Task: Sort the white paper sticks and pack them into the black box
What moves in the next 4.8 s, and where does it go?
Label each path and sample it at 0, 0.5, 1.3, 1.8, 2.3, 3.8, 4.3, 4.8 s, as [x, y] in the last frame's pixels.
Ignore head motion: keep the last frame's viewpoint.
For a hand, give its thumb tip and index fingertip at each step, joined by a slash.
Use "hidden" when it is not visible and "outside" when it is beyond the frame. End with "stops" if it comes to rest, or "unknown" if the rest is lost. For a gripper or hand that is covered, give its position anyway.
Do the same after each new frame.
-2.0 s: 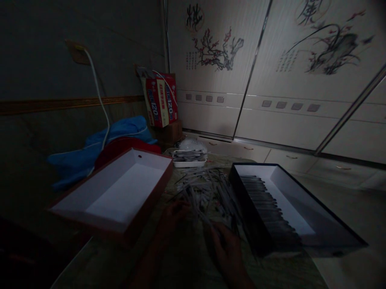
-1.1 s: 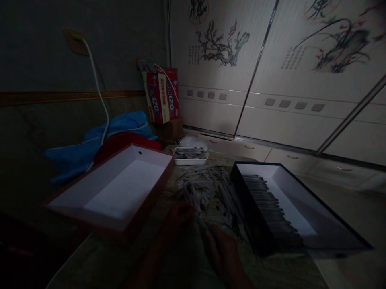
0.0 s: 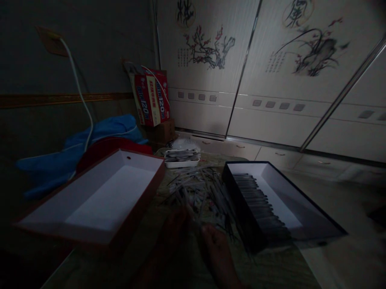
white paper stick: [194, 218] [257, 182] [249, 180] hidden hidden hidden hidden hidden
white paper stick: hidden hidden hidden hidden [183, 208] [173, 206] [179, 208] hidden
thin dark stick: hidden hidden hidden hidden hidden [194, 200] [207, 203] [227, 208]
left hand: [186, 210]/[192, 209] [182, 207]/[186, 208] [182, 208]/[185, 209] [181, 209]/[184, 211] [188, 217]/[190, 209] [179, 206]/[182, 211] [187, 211]/[189, 216] unknown
right hand: [204, 227]/[203, 242] [268, 186]/[264, 186] [250, 181]/[246, 176] [222, 210]/[222, 209] [214, 217]/[211, 215] [194, 200]/[196, 202] unknown

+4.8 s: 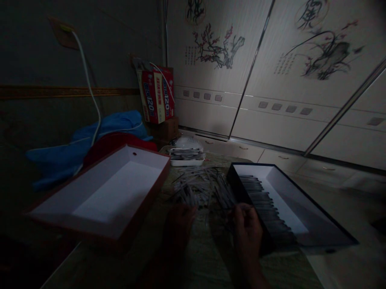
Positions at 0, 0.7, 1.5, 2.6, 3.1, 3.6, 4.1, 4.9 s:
white paper stick: hidden hidden [189, 208] [190, 208] [193, 213] [194, 215] stops
thin dark stick: [235, 209] [234, 214] [220, 211] hidden [205, 224] [205, 226] hidden hidden
right hand: [238, 208]/[236, 211] [239, 211]/[237, 214] [221, 214]/[216, 214] unknown

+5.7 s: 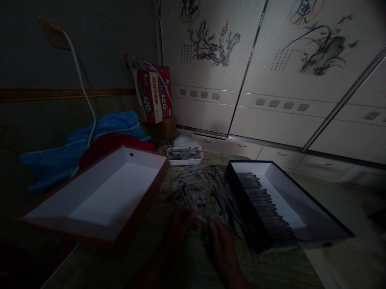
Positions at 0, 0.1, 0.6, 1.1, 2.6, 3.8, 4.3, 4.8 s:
left hand: [196, 210]/[197, 214] [196, 210]/[198, 214] [195, 210]/[197, 213] [196, 211]/[198, 213] [197, 212]/[198, 214] [187, 218]/[197, 208] [194, 218]/[198, 210] [196, 220]/[200, 216]
right hand: [211, 225]/[207, 236] [211, 224]/[208, 238] [210, 225]/[206, 232] [210, 226]/[207, 236] [211, 223]/[206, 240] [224, 218]/[216, 213] [219, 226]/[214, 218] [219, 225]/[214, 217]

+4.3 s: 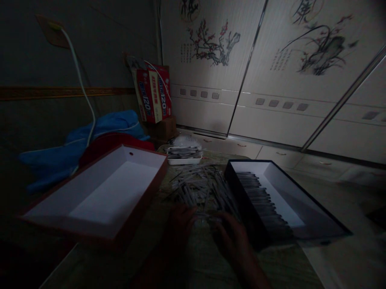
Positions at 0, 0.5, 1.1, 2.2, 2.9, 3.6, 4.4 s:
white paper stick: [197, 214] [200, 215] [199, 215] [205, 230] [201, 215] [256, 180] hidden
left hand: [193, 217]/[197, 209] [195, 219]/[199, 214] [197, 221]/[202, 219] [204, 226]/[204, 229] [200, 217]/[203, 210] [184, 203]/[186, 204] [181, 202]/[185, 205]
right hand: [218, 224]/[213, 217] [218, 224]/[213, 216] [215, 225]/[211, 218] [214, 226]/[214, 241] [203, 229]/[200, 216] [263, 185]/[259, 186] unknown

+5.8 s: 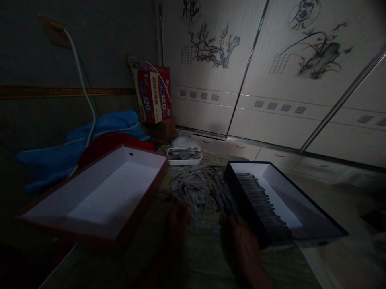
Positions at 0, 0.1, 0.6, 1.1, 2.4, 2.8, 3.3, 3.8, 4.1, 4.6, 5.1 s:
white paper stick: [185, 205] [186, 206] [184, 207] hidden [189, 211] [187, 209] stops
thin dark stick: hidden [228, 215] [236, 220] [211, 219] hidden hidden hidden hidden hidden hidden hidden
right hand: [230, 228]/[226, 223] [229, 228]/[225, 223] [226, 221]/[227, 222] [215, 225]/[213, 223] [216, 232]/[212, 225] [217, 229]/[213, 223] [223, 212]/[217, 209] [221, 213]/[215, 208] [218, 215]/[217, 219] [216, 215]/[211, 216] [218, 214]/[213, 213]

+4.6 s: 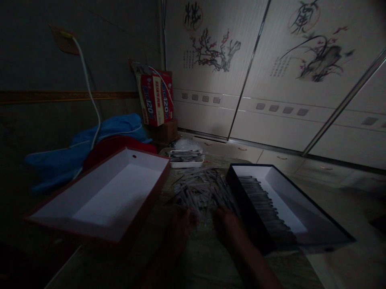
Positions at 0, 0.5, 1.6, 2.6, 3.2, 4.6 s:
white paper stick: [189, 212] [187, 211] [191, 211] [200, 217] stops
left hand: [193, 209]/[190, 211] [192, 210]/[190, 210] [193, 210]/[192, 211] [200, 215]/[198, 215] stops
right hand: [219, 218]/[214, 219] [220, 217]/[216, 216] [216, 229]/[213, 226] [217, 224]/[215, 237] [214, 228]/[211, 230] [216, 228]/[211, 233]

